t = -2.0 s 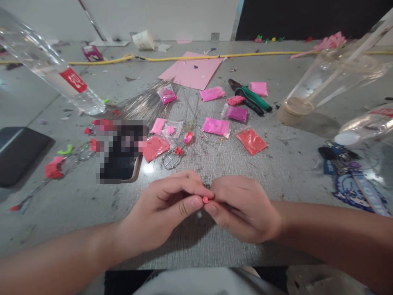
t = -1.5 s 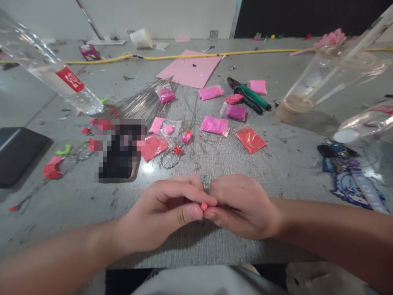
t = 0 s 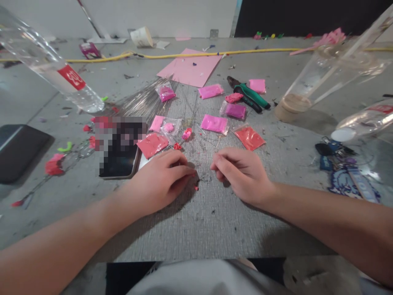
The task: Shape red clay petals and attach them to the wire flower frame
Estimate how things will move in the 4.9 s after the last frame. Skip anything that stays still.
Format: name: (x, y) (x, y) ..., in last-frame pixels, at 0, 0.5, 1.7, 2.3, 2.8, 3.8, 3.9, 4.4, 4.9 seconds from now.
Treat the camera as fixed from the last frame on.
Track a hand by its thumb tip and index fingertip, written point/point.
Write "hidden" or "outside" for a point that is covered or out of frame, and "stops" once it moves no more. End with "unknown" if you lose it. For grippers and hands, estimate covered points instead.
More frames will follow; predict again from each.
left hand: (188, 176)/(196, 174) (194, 179)/(196, 178) (191, 171)/(195, 171) (195, 172)/(196, 179) (200, 181)/(195, 193) (193, 187)/(196, 194) (194, 190)/(197, 195) (192, 190)/(196, 186) (190, 187)/(199, 190)
right hand: (214, 157)/(215, 173) (203, 178)/(200, 179) (204, 167)/(203, 165) (201, 180)/(201, 179) (200, 189)/(192, 184) (193, 198)/(197, 179) (192, 197)/(195, 180) (211, 164)/(212, 166) (207, 170)/(208, 173)

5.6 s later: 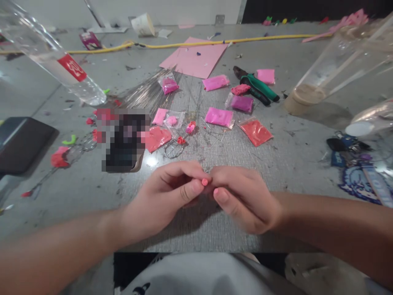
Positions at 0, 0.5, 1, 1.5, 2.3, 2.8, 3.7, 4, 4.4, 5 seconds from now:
small red clay rosebud: (204, 182) (205, 182) (207, 181) (209, 190) (212, 202) (211, 203) (204, 192) (200, 187) (196, 181) (196, 181)
left hand: (205, 182)/(207, 184) (205, 185)/(208, 182) (206, 185)/(211, 181) (210, 194)/(222, 190) (214, 204)/(225, 203) (212, 207)/(223, 205) (200, 189)/(212, 193) (195, 181)/(199, 182) (186, 174)/(198, 177) (192, 171)/(199, 165)
right hand: (215, 200)/(211, 206) (210, 191)/(214, 206) (209, 189)/(216, 205) (211, 197)/(220, 209) (214, 211)/(220, 217) (214, 212)/(216, 214) (221, 189)/(222, 198) (221, 181)/(224, 192) (219, 176)/(222, 185) (213, 170)/(215, 178)

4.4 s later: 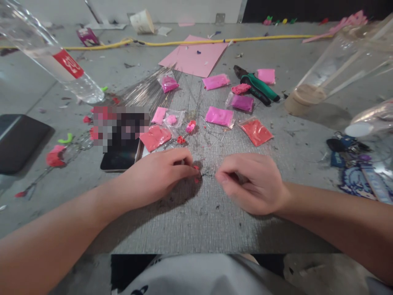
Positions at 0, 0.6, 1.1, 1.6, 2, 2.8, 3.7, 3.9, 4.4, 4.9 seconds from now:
small lump of red clay: (197, 168) (197, 167) (202, 161) hidden hidden hidden hidden hidden hidden (189, 162)
left hand: (186, 174)/(198, 177) (192, 171)/(199, 165) (197, 164)/(201, 160) (199, 176)/(206, 173) (195, 166)/(197, 167) (196, 164)/(198, 159) (193, 163)/(196, 164) (202, 176)/(203, 179) (206, 181)/(203, 188) (203, 183)/(201, 188)
right hand: (220, 176)/(223, 186) (214, 170)/(216, 179) (207, 169)/(204, 170) (205, 175)/(207, 179) (220, 160)/(228, 175) (206, 172)/(207, 172) (205, 173)/(202, 174) (203, 185)/(200, 186) (206, 187)/(199, 187) (201, 190)/(205, 184)

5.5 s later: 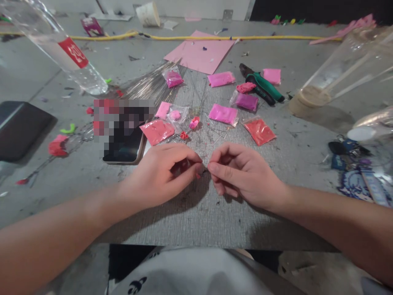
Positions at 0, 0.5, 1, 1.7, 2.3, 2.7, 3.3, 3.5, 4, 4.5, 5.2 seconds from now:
small red clay rosebud: (198, 176) (200, 175) (204, 164) (210, 174) (210, 175) (211, 177) (215, 187) (216, 189) (218, 191) (215, 188) (207, 181)
left hand: (199, 166)/(197, 170) (193, 177)/(206, 177) (201, 164)/(205, 166) (208, 176)/(214, 176) (208, 177)/(215, 179) (211, 185)/(217, 182) (217, 193)/(227, 194) (217, 193)/(228, 194) (216, 193)/(229, 196) (215, 193)/(233, 196) (201, 180)/(212, 185)
right hand: (206, 170)/(215, 165) (213, 160)/(219, 164) (224, 150)/(217, 166) (214, 182)/(213, 193) (213, 182)/(214, 196) (213, 185)/(217, 195) (215, 197)/(223, 205) (217, 200)/(225, 208) (218, 202)/(224, 210) (216, 200)/(220, 204) (226, 156)/(217, 154)

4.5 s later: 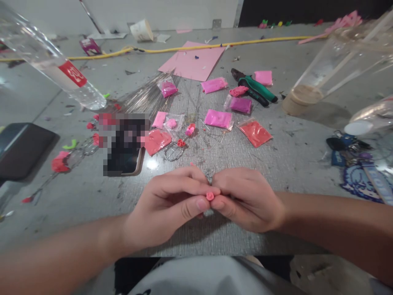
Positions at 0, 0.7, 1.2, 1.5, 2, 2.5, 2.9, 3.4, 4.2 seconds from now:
small red clay rosebud: (210, 196) (205, 188) (204, 190) (204, 190) (204, 190) (204, 190) (204, 190) (204, 190) hidden
small lump of red clay: (193, 164) (193, 164) (194, 164) (194, 164) (202, 171) (204, 177) hidden hidden hidden
left hand: (211, 201)/(228, 203) (199, 187)/(211, 191) (196, 184)/(206, 179) (189, 169)/(194, 163) (201, 173)/(202, 176) (201, 175)/(198, 183) (198, 173)/(193, 182) (193, 172)/(199, 167) (203, 179)/(201, 190)
right hand: (212, 208)/(218, 211) (222, 161)/(213, 160) (217, 149)/(218, 157) (213, 159)/(211, 154) (206, 174)/(202, 172) (206, 180)/(206, 181) (215, 170)/(216, 173) (204, 172)/(208, 172) (207, 189)/(194, 189)

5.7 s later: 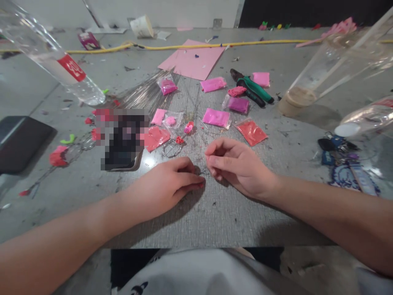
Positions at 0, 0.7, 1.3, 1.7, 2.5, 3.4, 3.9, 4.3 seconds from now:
small red clay rosebud: hidden (197, 175) (202, 174) (203, 178) (203, 182) (205, 182) (206, 185) (208, 197)
left hand: (197, 185)/(206, 185) (198, 175)/(204, 178) (202, 176)/(210, 176) (202, 180)/(210, 179) (205, 182)/(211, 185) (205, 183)/(209, 184) (207, 191)/(217, 185) (209, 200)/(226, 194)
right hand: (208, 160)/(210, 155) (219, 168)/(217, 194) (211, 187)/(213, 204) (210, 189)/(215, 205) (211, 198)/(212, 209) (209, 190)/(215, 206) (208, 192)/(221, 205) (207, 204)/(223, 212)

